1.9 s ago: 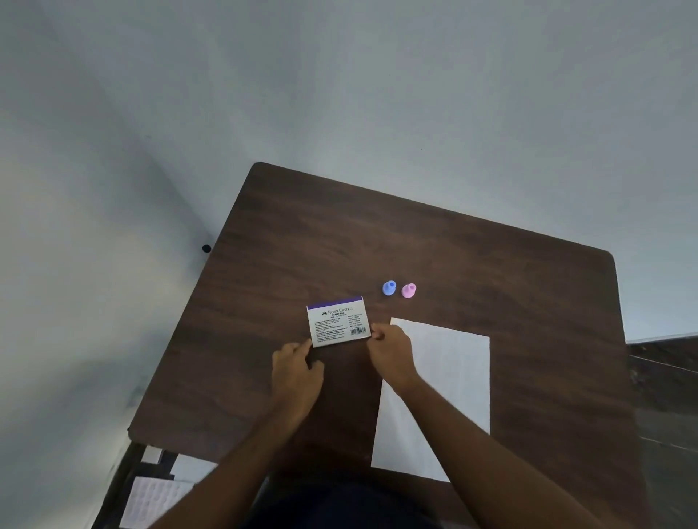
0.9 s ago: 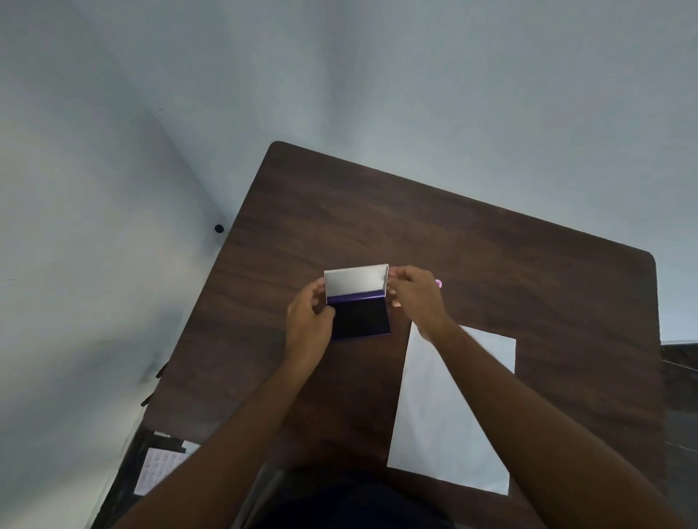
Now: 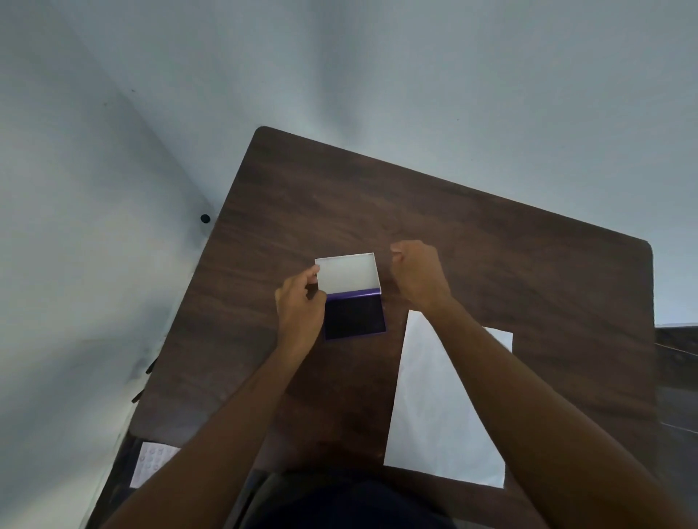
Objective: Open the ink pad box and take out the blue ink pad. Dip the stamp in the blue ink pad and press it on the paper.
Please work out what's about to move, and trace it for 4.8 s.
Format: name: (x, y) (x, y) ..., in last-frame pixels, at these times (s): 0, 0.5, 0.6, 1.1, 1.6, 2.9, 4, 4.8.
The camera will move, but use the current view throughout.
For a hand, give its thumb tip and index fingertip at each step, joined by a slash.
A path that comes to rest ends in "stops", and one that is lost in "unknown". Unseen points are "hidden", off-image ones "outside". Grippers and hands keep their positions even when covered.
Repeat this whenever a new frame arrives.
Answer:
small blue stamp: hidden (406, 277) (406, 276) (386, 300) (389, 303) (391, 307) (370, 311) (369, 319)
round blue stamp cap: hidden (402, 280) (402, 279) (377, 298) (382, 303) (378, 306) (283, 332) hidden
left hand: (318, 291)/(317, 267) (333, 305)/(346, 291) (335, 302)/(348, 291) (373, 298)/(370, 278) (381, 305)/(376, 291) (376, 305)/(376, 303) (284, 344)/(278, 325) (364, 341)/(352, 303)
right hand: (400, 258)/(398, 261) (403, 274)/(409, 273) (403, 272)/(408, 278) (388, 296)/(389, 295) (394, 298)/(388, 301) (396, 303)/(390, 297) (378, 308)/(368, 305) (378, 318)/(354, 311)

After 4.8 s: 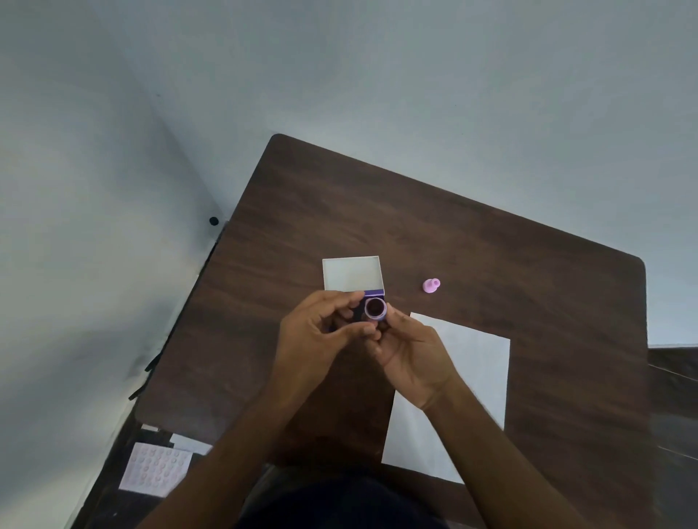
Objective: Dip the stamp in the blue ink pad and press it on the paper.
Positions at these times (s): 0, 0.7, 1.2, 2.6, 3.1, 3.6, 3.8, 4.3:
small blue stamp: (375, 309) (372, 312) (377, 309) (355, 314) (353, 314) (355, 314) (386, 314) (430, 324)
left hand: (370, 327)/(360, 293) (379, 326)/(361, 297) (379, 324)/(361, 293) (340, 335)/(325, 292) (339, 335)/(325, 290) (340, 337)/(327, 291) (356, 328)/(339, 289) (413, 368)/(412, 331)
right hand: (384, 309)/(361, 302) (378, 314)/(356, 304) (379, 313)/(359, 301) (351, 314)/(358, 309) (350, 314)/(357, 308) (351, 314)/(356, 309) (384, 317)/(389, 318) (423, 322)/(430, 325)

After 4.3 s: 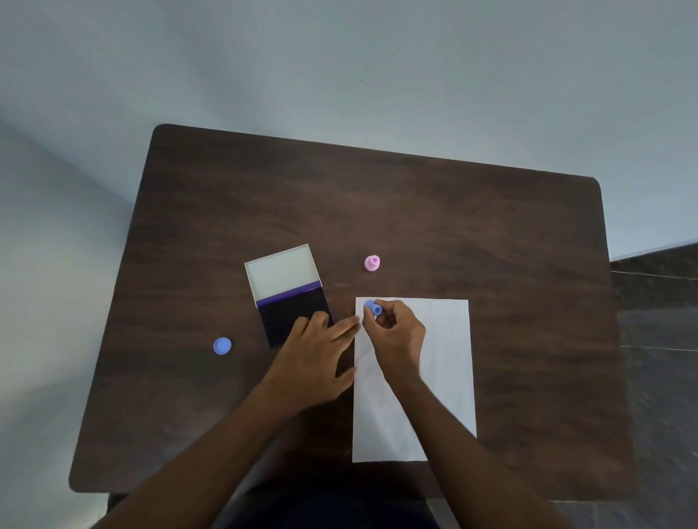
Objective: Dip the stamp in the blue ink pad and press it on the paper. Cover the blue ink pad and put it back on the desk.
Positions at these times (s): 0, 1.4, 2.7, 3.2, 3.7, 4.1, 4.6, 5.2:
small blue stamp: (374, 309) (365, 305) (387, 310) (342, 315) (268, 329) (256, 333) (251, 331) (249, 333)
round blue stamp cap: (222, 346) (222, 346) (222, 346) (222, 346) (225, 343) (228, 340) (221, 331) (224, 334)
left hand: (361, 365)/(357, 322) (366, 365)/(356, 328) (361, 335)/(363, 316) (354, 394)/(351, 374) (217, 358)/(206, 344) (224, 350)/(212, 333) (217, 339)/(206, 326) (219, 342)/(210, 312)
right hand: (366, 309)/(375, 310) (359, 302)/(367, 306) (380, 305)/(389, 306) (354, 309)/(347, 315) (276, 325)/(274, 325) (262, 330)/(258, 332) (260, 329)/(253, 330) (256, 330)/(250, 332)

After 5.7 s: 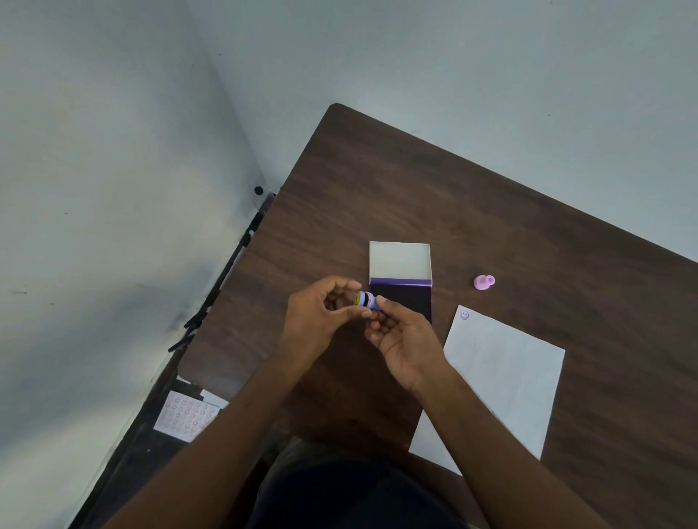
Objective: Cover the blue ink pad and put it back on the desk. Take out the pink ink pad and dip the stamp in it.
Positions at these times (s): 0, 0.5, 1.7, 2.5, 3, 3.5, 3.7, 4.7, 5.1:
small blue stamp: (372, 301) (370, 301) (411, 288) (466, 282) stops
round blue stamp cap: (361, 299) (362, 300) (401, 287) (463, 283) stops
small pink stamp: (485, 281) (485, 281) (485, 281) (485, 281) (484, 281) (481, 281) (484, 282) (477, 295) (476, 295)
left hand: (368, 313)/(359, 288) (369, 312)/(361, 293) (386, 302)/(382, 287) (449, 297)/(447, 280) (461, 284)/(459, 274) (461, 290)/(460, 274) (458, 291)/(457, 276) (487, 298)/(476, 279) (480, 291)/(468, 279)
right hand: (378, 300)/(367, 301) (376, 298)/(365, 300) (413, 288)/(414, 287) (466, 279)/(467, 286) (490, 280)/(486, 283) (484, 276)/(486, 279) (491, 275)/(486, 283) (486, 287)/(475, 289) (491, 292)/(479, 288)

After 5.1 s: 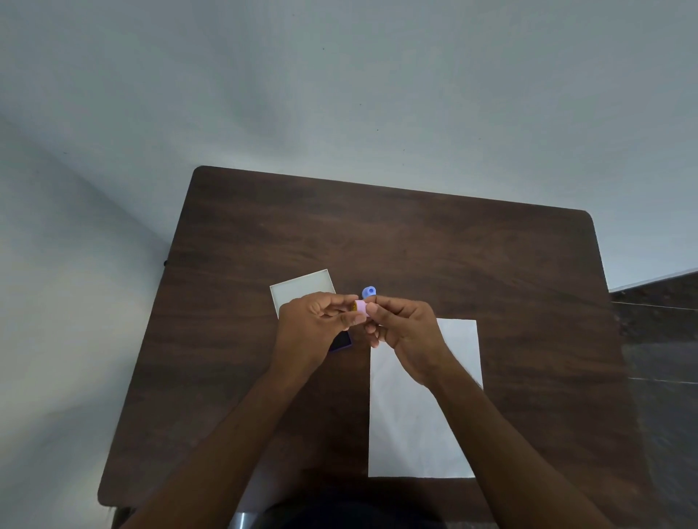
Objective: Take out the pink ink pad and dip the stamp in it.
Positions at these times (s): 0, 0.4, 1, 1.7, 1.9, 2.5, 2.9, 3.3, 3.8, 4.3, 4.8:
small pink stamp: (366, 309) (360, 304) (331, 317) (325, 321) (322, 324) (316, 320) (316, 319) (325, 318) (321, 326) (317, 333) (316, 334)
round pink stamp cap: (360, 308) (339, 299) (261, 348) (257, 360) stops
left hand: (362, 306)/(354, 296) (342, 305)/(337, 286) (270, 355)/(261, 339) (267, 358)/(258, 335) (305, 344)/(287, 305) (318, 333)/(302, 303) (319, 334)/(300, 299) (296, 363)/(290, 335) (303, 360)/(280, 318) stops
right hand: (370, 304)/(360, 304) (371, 301)/(358, 299) (333, 315)/(317, 318) (317, 324)/(299, 325) (314, 324)/(297, 326) (315, 320)/(293, 314) (314, 321)/(294, 315) (330, 317)/(320, 324) (318, 334)/(322, 318) (313, 334)/(317, 322) (312, 348)/(314, 335)

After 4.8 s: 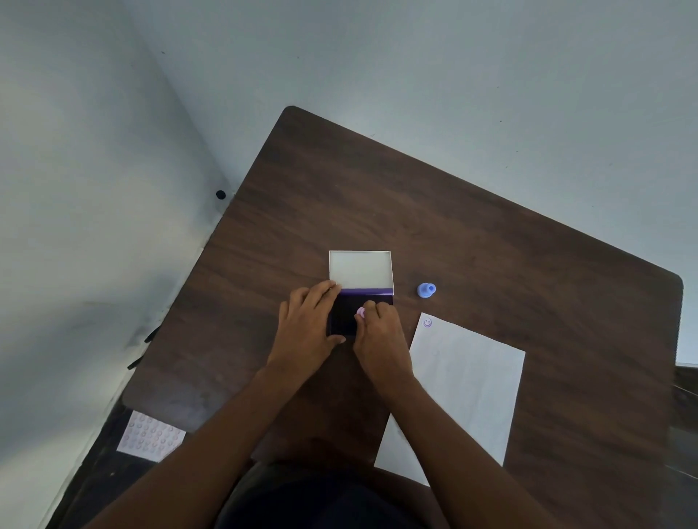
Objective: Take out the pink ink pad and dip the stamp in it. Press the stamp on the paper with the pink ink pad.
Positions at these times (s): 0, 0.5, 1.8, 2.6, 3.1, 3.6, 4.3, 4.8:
small pink stamp: (361, 312) (361, 312) (457, 329) (448, 327) (446, 327) (446, 327) (447, 327) (472, 334)
left hand: (344, 337)/(334, 284) (345, 334)/(334, 281) (423, 365)/(438, 335) (417, 364)/(434, 332) (418, 363)/(435, 331) (411, 364)/(434, 335) (413, 364)/(435, 336) (419, 359)/(433, 334)
right hand: (357, 325)/(361, 313) (356, 323)/(363, 309) (452, 324)/(454, 331) (442, 324)/(446, 329) (439, 324)/(444, 330) (439, 323)/(445, 333) (438, 321)/(444, 329) (467, 328)/(464, 331)

